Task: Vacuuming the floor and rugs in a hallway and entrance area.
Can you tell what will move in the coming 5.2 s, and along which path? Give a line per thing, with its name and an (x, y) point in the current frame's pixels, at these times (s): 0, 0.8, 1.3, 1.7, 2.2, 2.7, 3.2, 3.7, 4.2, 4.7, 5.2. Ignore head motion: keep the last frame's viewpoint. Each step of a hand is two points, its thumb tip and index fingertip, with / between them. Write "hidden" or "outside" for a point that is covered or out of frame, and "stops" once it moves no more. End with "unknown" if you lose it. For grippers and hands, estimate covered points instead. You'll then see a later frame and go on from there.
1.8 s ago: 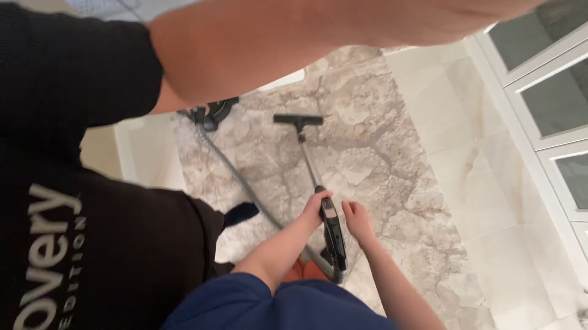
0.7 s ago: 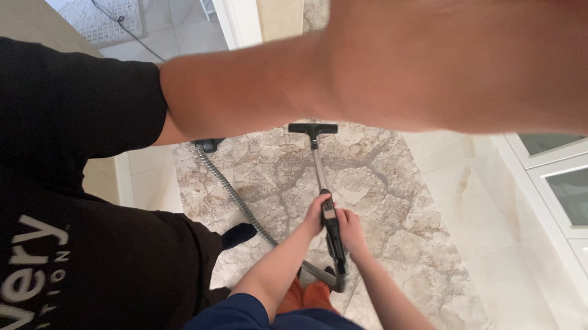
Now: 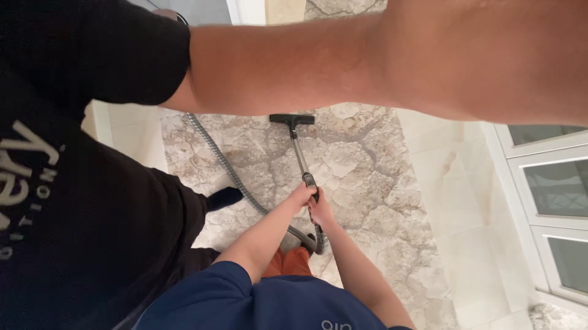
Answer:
vacuum cleaner wand with black floor head: (304, 169) (303, 187) (303, 180) (304, 178) (313, 186) (330, 179) (327, 166) (344, 171) (343, 168) (323, 144) (347, 121)
left hand: (316, 189)/(314, 185) (316, 212)/(318, 205) (315, 207)/(316, 202) (316, 208)/(319, 202) (331, 217)/(331, 217) (341, 198)/(342, 206) (334, 165)/(334, 169) (330, 160)/(330, 180) (349, 124)/(347, 133) (316, 35)/(317, 48) (359, 238)/(361, 241)
right hand: (308, 195)/(318, 186) (306, 216)/(312, 208) (308, 209)/(311, 209) (310, 211)/(315, 208) (324, 219)/(329, 234) (348, 206)/(347, 225) (370, 257)/(365, 264) (348, 189)/(344, 198) (345, 174)/(332, 178) (331, 195)/(329, 210) (348, 123)/(344, 137)

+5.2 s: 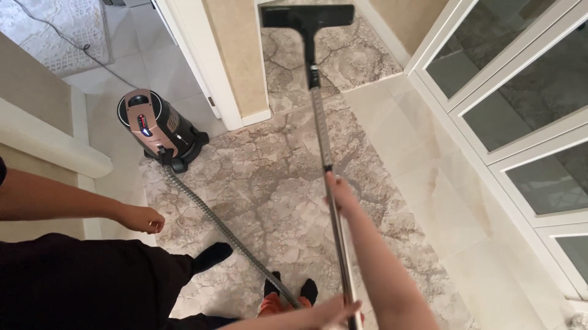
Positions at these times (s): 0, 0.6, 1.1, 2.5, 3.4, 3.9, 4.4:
vacuum cleaner wand with black floor head: (328, 170) (314, 161) (314, 161) (293, 190) (330, 199) (353, 203) (368, 137)
left hand: (361, 289)/(365, 291) (320, 164)/(322, 170) (323, 175)/(321, 178) (318, 216)/(307, 206) (342, 228)/(338, 217) (375, 235)/(367, 229) (371, 167)/(360, 159)
right hand: (329, 172)/(329, 185) (316, 268)/(323, 254) (318, 194)/(321, 198) (323, 229)/(324, 246) (343, 255)/(341, 258) (376, 268)/(379, 278) (354, 179)/(356, 184)

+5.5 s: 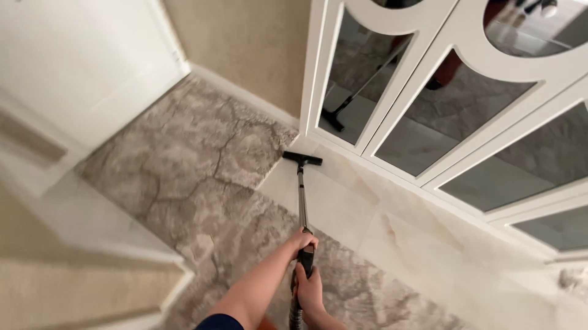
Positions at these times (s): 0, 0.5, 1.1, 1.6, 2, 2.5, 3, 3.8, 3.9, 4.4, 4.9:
vacuum cleaner wand with black floor head: (303, 211) (257, 188) (255, 191) (275, 289) (311, 230) (349, 232) (389, 240) outside (459, 326) (479, 286) (533, 325)
left hand: (318, 243)/(308, 225) (261, 227)/(261, 213) (258, 225)/(262, 217) outside/(275, 322) (304, 266)/(306, 262) (346, 274)/(349, 256) (390, 279)/(386, 268) outside outside outside/(463, 314) outside
right hand: (299, 262)/(300, 271) (234, 241)/(240, 247) (225, 238)/(237, 245) outside (272, 287)/(296, 280) (313, 291)/(341, 284) (361, 310)/(387, 297) outside outside outside outside

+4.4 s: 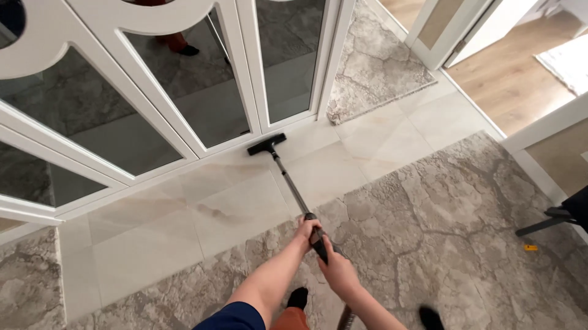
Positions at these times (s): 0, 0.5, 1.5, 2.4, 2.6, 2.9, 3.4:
vacuum cleaner wand with black floor head: (296, 194) (333, 184) (357, 224) (384, 225) (400, 211) (391, 216) (389, 237)
left hand: (320, 225)/(312, 216) (356, 219)/(347, 208) (375, 264)/(366, 253) (389, 266)/(383, 252) (395, 253)/(392, 239) (382, 256)/(380, 245) (375, 286)/(375, 268)
right hand: (319, 260)/(327, 234) (356, 252)/(364, 227) (368, 299)/(382, 276) (377, 285)/(397, 274) (381, 262)/(402, 255) (364, 270)/(388, 264) (355, 308)/(380, 299)

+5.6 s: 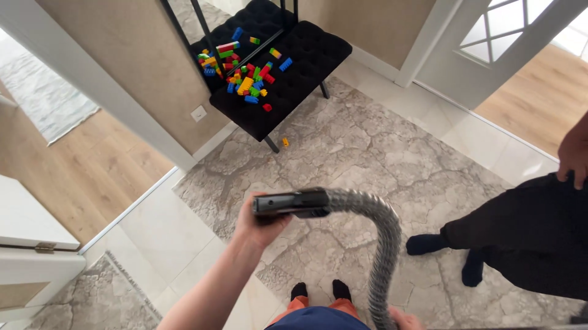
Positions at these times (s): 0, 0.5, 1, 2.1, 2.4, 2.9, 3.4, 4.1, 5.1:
vacuum cleaner wand with black floor head: (271, 205) (282, 178) (281, 162) (311, 271) (329, 265) (307, 161) (298, 151) (328, 223) outside
left hand: (266, 193)/(270, 195) (298, 182)/(298, 185) (301, 177)/(291, 177) (344, 283)/(332, 278) (359, 277)/(346, 270) (334, 184)/(320, 178) (323, 169)/(313, 168) (355, 241)/(343, 236) outside
right hand: (390, 307)/(390, 322) (382, 215)/(373, 217) (313, 189)/(310, 178) (369, 322)/(360, 305) outside/(378, 302) (358, 211)/(352, 195) (339, 179)/(334, 168) (376, 270)/(371, 252) outside

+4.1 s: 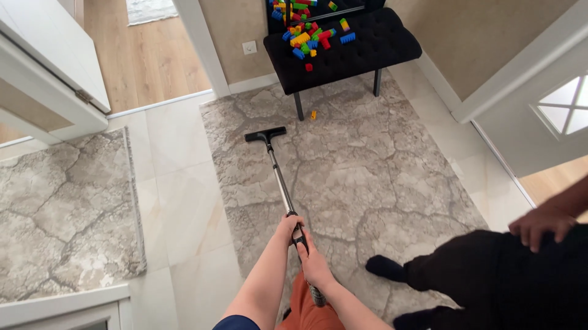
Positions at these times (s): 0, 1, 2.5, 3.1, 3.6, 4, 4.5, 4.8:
vacuum cleaner wand with black floor head: (283, 189) outside (153, 155) (181, 94) (196, 93) (181, 122) (194, 161) (198, 140)
left hand: (303, 222)/(296, 214) outside (188, 181)/(182, 179) (207, 125)/(202, 121) (217, 131)/(214, 128) (208, 158)/(204, 155) (233, 192)/(226, 188) (234, 176)/(222, 170)
right hand: (300, 245)/(306, 230) outside (162, 194)/(170, 175) (183, 123)/(195, 113) (188, 129)/(205, 123) (178, 160)/(193, 147) (222, 215)/(227, 192) (231, 204)/(234, 177)

